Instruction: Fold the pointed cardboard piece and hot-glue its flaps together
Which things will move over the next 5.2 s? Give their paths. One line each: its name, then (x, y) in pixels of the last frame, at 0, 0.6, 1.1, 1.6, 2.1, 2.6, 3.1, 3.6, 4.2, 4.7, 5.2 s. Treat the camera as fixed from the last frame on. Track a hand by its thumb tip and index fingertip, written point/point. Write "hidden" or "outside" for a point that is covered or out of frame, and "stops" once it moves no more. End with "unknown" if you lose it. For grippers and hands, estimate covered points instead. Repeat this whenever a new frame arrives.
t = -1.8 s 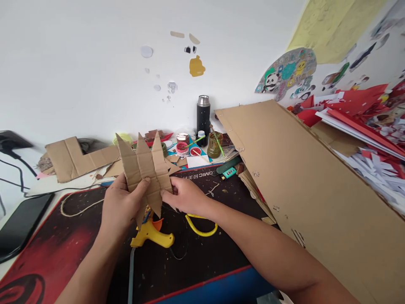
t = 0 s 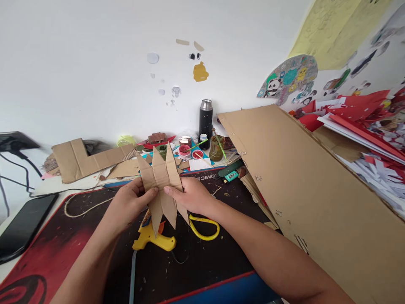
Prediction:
pointed cardboard piece: (163, 186) (163, 183) (161, 185) (164, 186) (164, 185) (168, 183) (168, 182) (169, 180) (163, 183) (171, 188) (175, 190)
left hand: (162, 189)/(160, 181) (160, 185)/(159, 185) (153, 178)/(149, 178) (159, 176)/(155, 179) (163, 182)/(161, 179) (162, 182)/(158, 183) (168, 187)/(166, 181) (167, 185)/(164, 187) (164, 183)/(163, 172) (173, 191)/(173, 177) (177, 190)/(177, 181)
right hand: (164, 189)/(163, 189) (166, 187)/(172, 190) (162, 193)/(165, 191) (165, 190)/(169, 194) (166, 189)/(164, 188) (168, 186)/(174, 191) (169, 184)/(167, 183) (171, 182)/(175, 186) (175, 166)/(163, 179) (178, 167)/(158, 174) (173, 172)/(158, 170)

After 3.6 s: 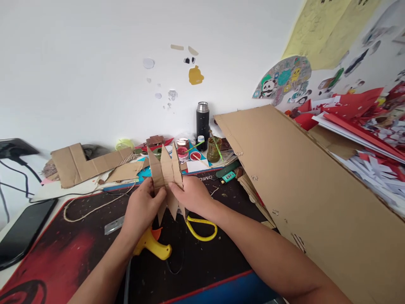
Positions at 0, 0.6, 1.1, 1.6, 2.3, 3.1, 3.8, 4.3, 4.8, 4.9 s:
pointed cardboard piece: (167, 182) (161, 185) (168, 189) (172, 192) (171, 190) (175, 188) (176, 188) stops
left hand: (165, 187)/(162, 189) (162, 186)/(161, 174) (170, 193)/(171, 179) (174, 191)/(175, 183) (182, 201)/(177, 183) (181, 204)/(178, 181) (181, 203)/(179, 181) (181, 203)/(181, 180) stops
right hand: (169, 184)/(173, 188) (172, 168)/(161, 181) (174, 169)/(156, 177) (169, 174)/(156, 172) (169, 183)/(158, 178) (174, 179)/(164, 177) (172, 180)/(166, 178) (170, 180)/(168, 179) stops

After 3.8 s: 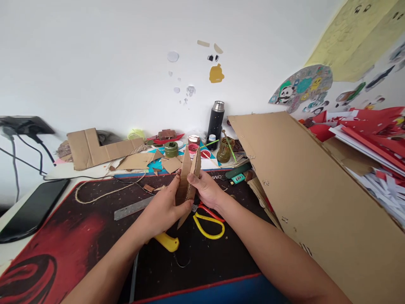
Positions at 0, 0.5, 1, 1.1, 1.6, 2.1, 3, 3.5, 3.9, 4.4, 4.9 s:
pointed cardboard piece: (188, 183) (189, 183) (190, 185) (190, 185) (186, 183) (189, 189) (175, 173) (176, 178) (175, 183) (163, 173) (158, 170)
left hand: (191, 199)/(189, 177) (191, 199)/(191, 176) (191, 198)/(193, 174) (191, 198)/(193, 175) (191, 198)/(188, 171) (182, 175)/(176, 174) (177, 180)/(172, 178) (163, 165)/(185, 167) (171, 178)/(185, 176) (168, 171)/(174, 170) (174, 170)/(174, 168)
right hand: (188, 175)/(178, 172) (185, 174)/(180, 173) (183, 174)/(181, 172) (183, 174)/(181, 172) (192, 168)/(177, 169) (204, 158)/(179, 171) (189, 163)/(181, 171) (184, 169)/(182, 177) (177, 174)/(183, 186) (173, 177)/(174, 185) (162, 204)/(168, 187)

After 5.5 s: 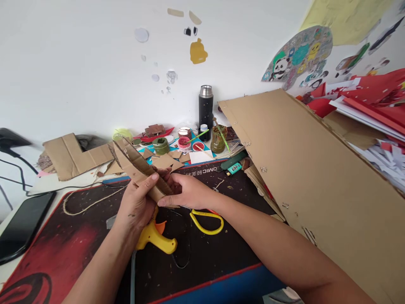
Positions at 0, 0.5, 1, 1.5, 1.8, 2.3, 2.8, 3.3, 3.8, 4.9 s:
pointed cardboard piece: (146, 174) (146, 175) (144, 176) (145, 179) (145, 180) (147, 182) (153, 187) (163, 172) stops
left hand: (161, 173)/(161, 170) (158, 172)/(160, 168) (143, 167)/(150, 165) (145, 167)/(152, 166) (146, 168)/(151, 167) (149, 165)/(154, 172) (144, 168)/(164, 166) (165, 183)/(165, 179) (161, 185)/(159, 188) (162, 185)/(159, 189)
right hand: (155, 207)/(162, 190) (155, 208)/(161, 189) (154, 210)/(163, 191) (152, 208)/(162, 195) (152, 208)/(160, 195) (152, 211)/(163, 195) (159, 195)/(167, 199) (171, 179)/(179, 185) (174, 184)/(179, 186) (173, 181)/(180, 185)

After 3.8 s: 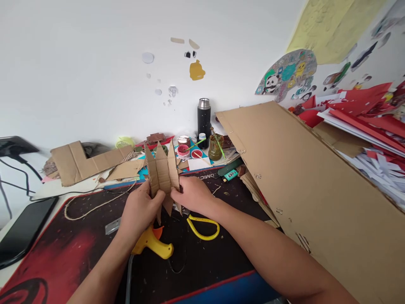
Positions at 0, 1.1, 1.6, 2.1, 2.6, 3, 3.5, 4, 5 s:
pointed cardboard piece: (163, 177) (163, 175) (161, 173) (140, 171) (142, 170) (146, 173) (162, 192) stops
left hand: (160, 190)/(158, 193) (161, 190)/(157, 194) (157, 189)/(156, 191) (142, 184)/(142, 186) (143, 185)/(143, 186) (145, 185)/(148, 183) (161, 182)/(161, 180) (166, 197)/(160, 202) (163, 181)/(162, 183)
right hand: (172, 189)/(177, 192) (172, 187)/(178, 191) (169, 186)/(176, 189) (171, 186)/(172, 187) (169, 186)/(171, 190) (169, 179)/(176, 181) (165, 186)/(175, 186) (164, 199)/(171, 194) (187, 153)/(160, 178)

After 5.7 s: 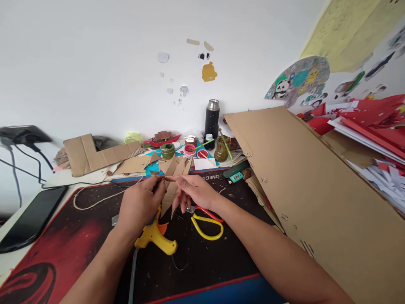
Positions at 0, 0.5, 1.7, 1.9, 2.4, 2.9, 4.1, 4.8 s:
pointed cardboard piece: (171, 190) (171, 190) (172, 189) (170, 184) (174, 179) (174, 184) (175, 179) (177, 179)
left hand: (163, 180)/(164, 185) (162, 182)/(160, 190) (166, 182)/(165, 185) (161, 177)/(161, 183) (166, 176)/(165, 182) (165, 176)/(165, 185) (172, 185)/(171, 192) (169, 172)/(180, 170)
right hand: (174, 175)/(160, 181) (176, 172)/(159, 184) (180, 176)/(184, 179) (179, 174)/(182, 174) (179, 172)/(188, 178) (178, 176)/(191, 183) (179, 181)/(183, 184) (181, 175)/(189, 181)

